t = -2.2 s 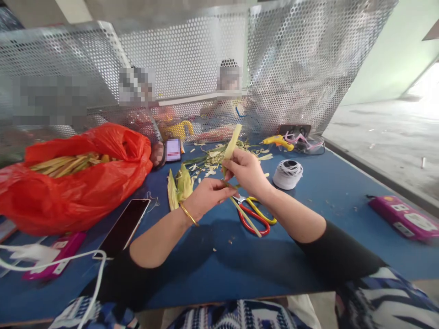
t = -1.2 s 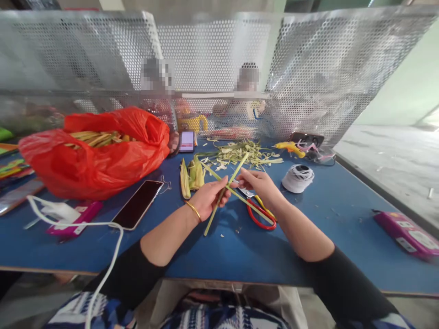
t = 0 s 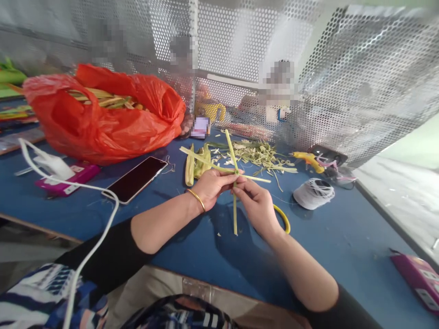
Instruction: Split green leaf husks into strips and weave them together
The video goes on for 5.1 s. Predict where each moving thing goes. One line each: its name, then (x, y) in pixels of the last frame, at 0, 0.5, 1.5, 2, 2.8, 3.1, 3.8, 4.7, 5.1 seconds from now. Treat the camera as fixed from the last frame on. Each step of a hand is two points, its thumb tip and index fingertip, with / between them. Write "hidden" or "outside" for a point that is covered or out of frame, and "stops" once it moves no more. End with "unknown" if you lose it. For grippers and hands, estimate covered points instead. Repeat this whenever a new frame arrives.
woven green leaf strips: (237, 175) (233, 175) (236, 185) (236, 187) (245, 200) (246, 199) (234, 179) (244, 189) (238, 174)
left hand: (245, 177)/(244, 175) (238, 173)/(241, 173) (247, 182)/(243, 192) (244, 189)/(241, 197) (256, 207)/(250, 219) (257, 208)/(249, 219) (240, 176)/(245, 180) (250, 187)/(249, 194) (246, 180)/(245, 175)
right hand: (234, 188)/(234, 198) (243, 182)/(244, 186) (250, 173)/(247, 181) (252, 171)/(255, 193) (241, 182)/(246, 195) (241, 182)/(245, 195) (243, 190)/(246, 202) (256, 174)/(255, 186) (232, 189)/(232, 201)

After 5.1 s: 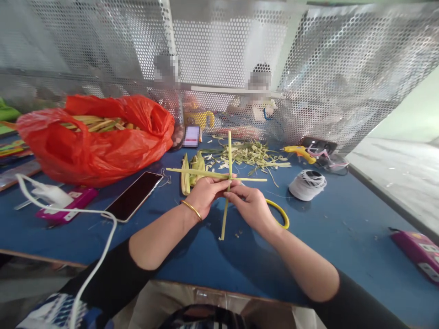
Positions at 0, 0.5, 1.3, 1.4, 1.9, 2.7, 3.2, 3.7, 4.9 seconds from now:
woven green leaf strips: (230, 177) (229, 181) (229, 184) (234, 192) (228, 181) (231, 183) (228, 190) (232, 194) (224, 183)
left hand: (237, 182)/(237, 177) (234, 184)/(235, 178) (236, 185)/(234, 189) (240, 192)/(237, 197) (232, 182)/(235, 184) (234, 182)/(233, 189) (233, 184)/(235, 184) (242, 190)/(239, 199) (224, 181)/(234, 175)
right hand: (225, 193)/(227, 204) (227, 196)/(235, 208) (236, 178)/(240, 191) (236, 179)/(242, 190) (235, 181)/(236, 187) (240, 183)/(233, 185) (239, 181)/(235, 186) (237, 182)/(235, 187) (235, 190)/(233, 194)

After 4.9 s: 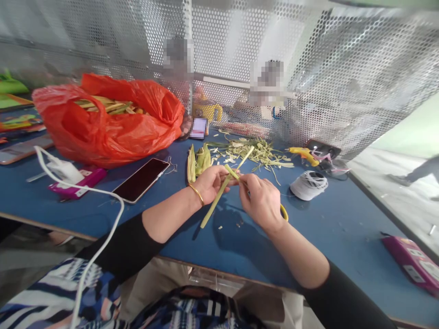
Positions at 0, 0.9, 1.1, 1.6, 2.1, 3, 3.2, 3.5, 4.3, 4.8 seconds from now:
woven green leaf strips: (231, 175) (235, 176) (231, 176) (226, 176) (241, 179) (236, 174) (237, 173) (238, 174) (245, 196) (250, 200)
left hand: (231, 173)/(241, 168) (238, 174)/(241, 176) (235, 175)/(235, 174) (238, 177)/(235, 170) (249, 188)/(248, 186) (239, 178)/(238, 178) (240, 179)/(239, 179) (238, 179)/(240, 179) (246, 203)/(246, 206) (257, 211)/(251, 215)
right hand: (241, 182)/(239, 185) (244, 180)/(243, 180) (240, 182)/(241, 186) (231, 190)/(228, 196) (248, 179)/(247, 182) (250, 176)/(245, 178) (256, 168)/(253, 180) (246, 182)/(253, 194) (243, 183)/(251, 190) (258, 167)/(260, 174)

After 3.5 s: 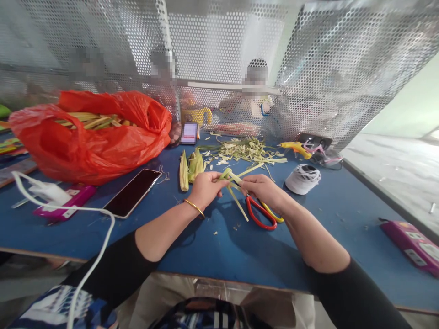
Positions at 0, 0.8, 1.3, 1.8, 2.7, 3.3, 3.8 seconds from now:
woven green leaf strips: (229, 176) (238, 198) (243, 202) (233, 184) (227, 174) (225, 171) (223, 169)
left hand: (230, 181)/(232, 181) (239, 205)/(240, 208) (251, 213)/(246, 217) (238, 187)/(237, 194) (235, 173)/(233, 179) (230, 171)/(232, 172) (226, 170)/(229, 170)
right hand: (237, 184)/(246, 195) (234, 184)/(244, 191) (249, 166)/(251, 174) (243, 172)/(242, 169) (214, 191)/(218, 202) (222, 197)/(222, 210) (218, 201)/(221, 216)

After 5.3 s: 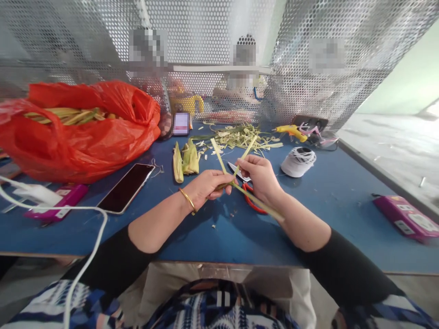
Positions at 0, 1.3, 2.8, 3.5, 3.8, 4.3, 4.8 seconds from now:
woven green leaf strips: (232, 181) (233, 183) (220, 164) (222, 164) (227, 157) (226, 170) (232, 180)
left hand: (235, 177)/(237, 184) (245, 184)/(243, 197) (228, 165)/(224, 167) (229, 154)/(229, 169) (240, 158)/(232, 163) (235, 162)/(233, 172) (237, 178)/(237, 183)
right hand: (235, 159)/(240, 167) (233, 160)/(232, 168) (226, 173)/(229, 181) (231, 177)/(234, 189) (229, 170)/(237, 181) (233, 153)/(237, 170) (243, 146)/(247, 146)

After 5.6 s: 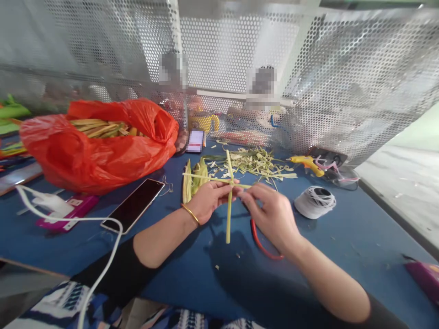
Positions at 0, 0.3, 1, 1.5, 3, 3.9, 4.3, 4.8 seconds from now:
woven green leaf strips: (232, 184) (233, 184) (230, 184) (229, 189) (230, 187) (241, 221) (230, 197) (233, 189)
left hand: (239, 186)/(240, 185) (240, 188)/(242, 185) (236, 186)/(238, 183) (236, 189)/(237, 193) (230, 188)/(230, 184) (262, 218)/(253, 225) (236, 189)/(235, 196) (235, 190)/(239, 182)
right hand: (240, 192)/(242, 204) (229, 202)/(230, 213) (241, 191)/(242, 188) (241, 197)/(245, 209) (240, 199)/(240, 205) (229, 201)/(236, 210) (236, 199)/(236, 206) (238, 195)/(236, 197)

